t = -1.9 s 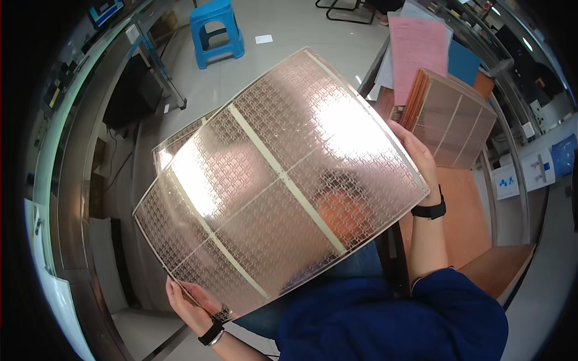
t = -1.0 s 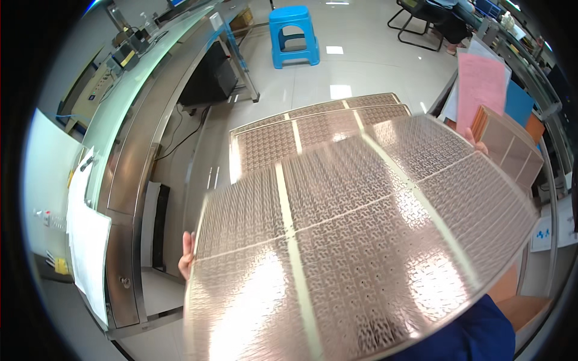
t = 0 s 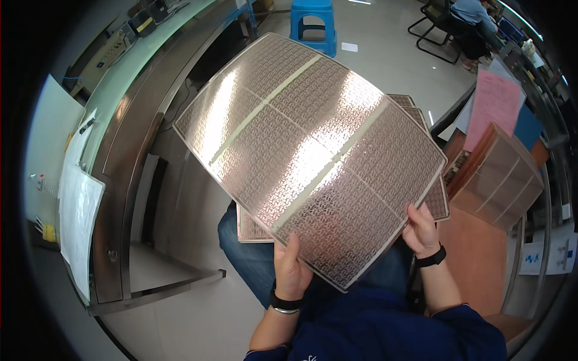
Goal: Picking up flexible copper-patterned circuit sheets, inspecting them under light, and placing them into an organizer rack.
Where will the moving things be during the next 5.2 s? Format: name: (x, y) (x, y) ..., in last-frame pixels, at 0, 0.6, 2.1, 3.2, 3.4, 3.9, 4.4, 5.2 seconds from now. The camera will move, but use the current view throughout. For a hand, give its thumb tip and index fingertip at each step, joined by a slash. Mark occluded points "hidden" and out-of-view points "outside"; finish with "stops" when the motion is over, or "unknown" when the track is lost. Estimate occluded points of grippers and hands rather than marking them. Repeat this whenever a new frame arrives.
copper-patterned circuit sheet: (309, 144) (342, 168) (421, 141) (508, 230) (493, 240) (507, 176) stops
copper-patterned circuit sheet: (432, 194) (432, 194) (432, 194) (432, 194) (432, 194) (432, 194) (432, 194) (334, 163)
left hand: (283, 236)/(287, 213) (276, 239)/(284, 219) (225, 235)/(228, 218) (253, 213)/(251, 190) (254, 209)/(253, 190) (237, 220)/(236, 204) (216, 212)/(215, 203) (236, 198)/(238, 192)
right hand: (412, 204)/(407, 185) (447, 176)/(432, 156) (464, 208)/(458, 179) (535, 260)/(533, 254) (519, 262)/(516, 259) (458, 173)/(479, 174) (471, 179)/(485, 174) (432, 172)/(433, 156)

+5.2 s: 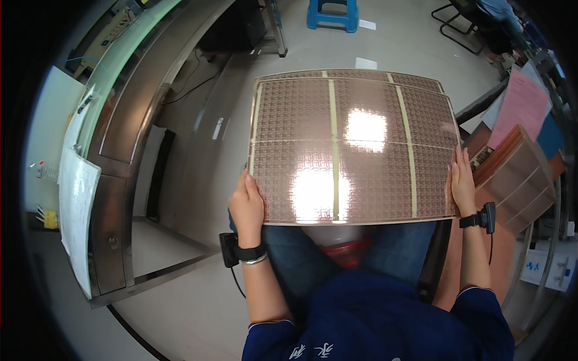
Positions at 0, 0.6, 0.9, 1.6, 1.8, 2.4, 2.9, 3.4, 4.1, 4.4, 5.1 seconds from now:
copper-patterned circuit sheet: (361, 144) (367, 139) (374, 138) (380, 150) (377, 151) (386, 183) (356, 170) (333, 114) (349, 159) (348, 166) (392, 128)
left hand: (248, 175)/(250, 169) (238, 177)/(250, 174) (241, 179)/(251, 176) (240, 185)/(247, 181) (233, 185)/(243, 182) (217, 176)/(214, 157) (231, 204)/(248, 183) (277, 208)/(278, 182) (267, 202)/(277, 187) (250, 201)/(276, 188) (265, 212)/(262, 187)
right hand: (456, 164)/(459, 147) (486, 157)/(486, 143) (503, 158)/(502, 142) (513, 167)/(505, 151) (515, 173)/(510, 159) (523, 185)/(524, 177) (480, 185)/(468, 180) (470, 196)/(450, 180) (451, 185)/(437, 168) (449, 181)/(434, 170) (477, 188)/(478, 166)

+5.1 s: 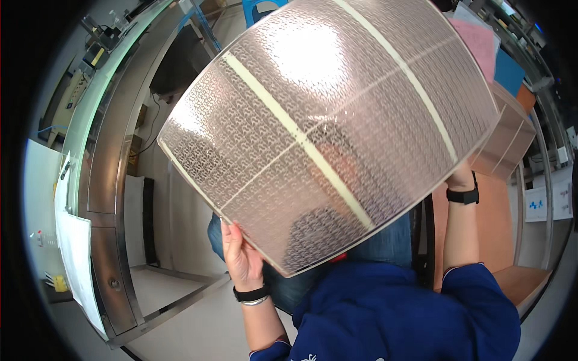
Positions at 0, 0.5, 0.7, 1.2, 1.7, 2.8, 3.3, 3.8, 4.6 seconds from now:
copper-patterned circuit sheet: (339, 117) (342, 153) (355, 145) (361, 143) (367, 181) (390, 154) (438, 79) (509, 117) (505, 136)
left hand: (233, 226)/(227, 205) (207, 237)/(210, 230) (204, 242)/(206, 235) (189, 244)/(195, 236) (185, 249)/(176, 234) (211, 237)/(202, 223) (229, 214)/(215, 194) (318, 166)/(317, 143) (311, 153)/(309, 141)
right hand: (437, 145)/(432, 124) (464, 126)/(453, 113) (454, 128)/(440, 115) (455, 125)/(438, 111) (476, 110)/(471, 97) (464, 118)/(460, 106) (450, 178)/(425, 157) (512, 193)/(511, 182) (518, 185)/(514, 185)

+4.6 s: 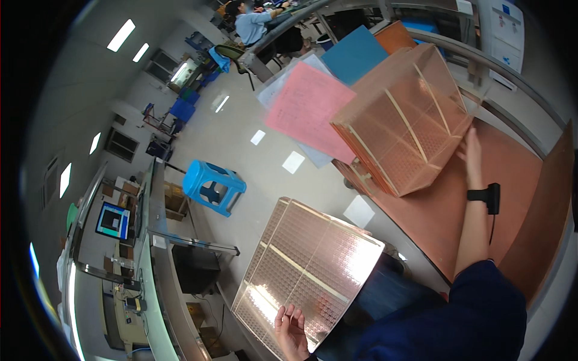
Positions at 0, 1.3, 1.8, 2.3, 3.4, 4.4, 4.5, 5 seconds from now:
copper-patterned circuit sheet: (411, 122) (397, 127) (330, 201) stops
copper-patterned circuit sheet: (303, 271) (303, 271) (304, 285) (302, 279) (294, 281) (287, 255) (285, 254) (276, 241)
left hand: (286, 317)/(282, 309) (261, 351)/(254, 345) (271, 346)/(269, 343) (256, 353)/(256, 347) (256, 351)/(255, 335) (254, 337)/(260, 320) (255, 337)/(260, 320) (267, 336)/(261, 328)
right hand: (470, 130)/(470, 126) (402, 161)/(400, 139) (343, 224)/(335, 208) (344, 210)/(334, 194) (345, 202)/(336, 210) (318, 218)/(306, 207) (318, 217)/(307, 205) (355, 181)/(333, 181)

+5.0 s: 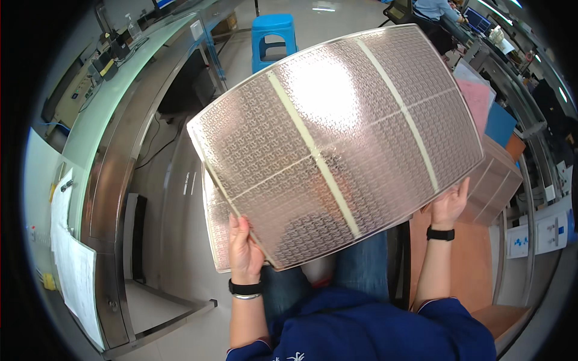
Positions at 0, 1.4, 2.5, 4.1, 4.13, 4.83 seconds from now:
copper-patterned circuit sheet: (348, 140) (343, 184) (313, 176) (296, 155) (296, 155) (299, 170)
left hand: (242, 220)/(240, 203) (181, 230)/(182, 218) (219, 234)/(238, 212) (219, 216)/(229, 203) (219, 216)/(230, 204) (232, 205)/(242, 191)
right hand: (465, 181)/(453, 163) (461, 175)/(453, 160) (430, 179)/(422, 175) (388, 254)/(378, 244) (387, 255)/(378, 245) (391, 243)/(380, 225)

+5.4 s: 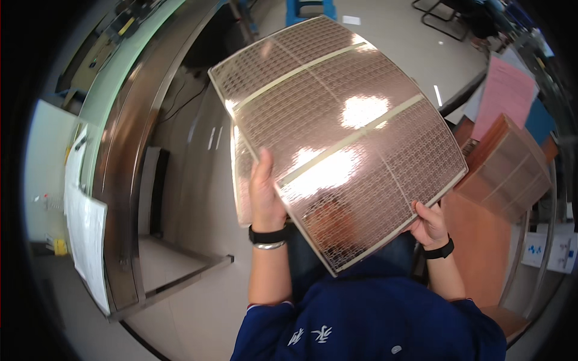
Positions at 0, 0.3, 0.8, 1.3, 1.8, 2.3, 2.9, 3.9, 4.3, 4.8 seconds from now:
copper-patterned circuit sheet: (343, 122) (482, 102) (545, 233) (523, 214) (504, 219) (496, 165) stops
copper-patterned circuit sheet: (241, 176) (241, 176) (241, 176) (241, 176) (241, 176) (241, 176) (312, 140) (301, 134) (321, 147) (335, 147)
left hand: (261, 151)/(277, 137) (255, 152)/(266, 131) (265, 157)/(271, 141) (247, 161)/(251, 147) (249, 163)/(253, 147) (213, 182)/(212, 172) (232, 175)/(240, 168) (218, 183)/(234, 191) (228, 181)/(245, 185) (241, 179)/(251, 195)
right hand: (421, 203)/(410, 183) (481, 198)/(478, 176) (518, 232)/(517, 225) (478, 223)/(471, 221) (477, 215)/(477, 216) (459, 156)/(459, 147) (428, 152)/(430, 137) (459, 147)/(458, 138) (472, 157)/(466, 153) (476, 167)/(469, 164)

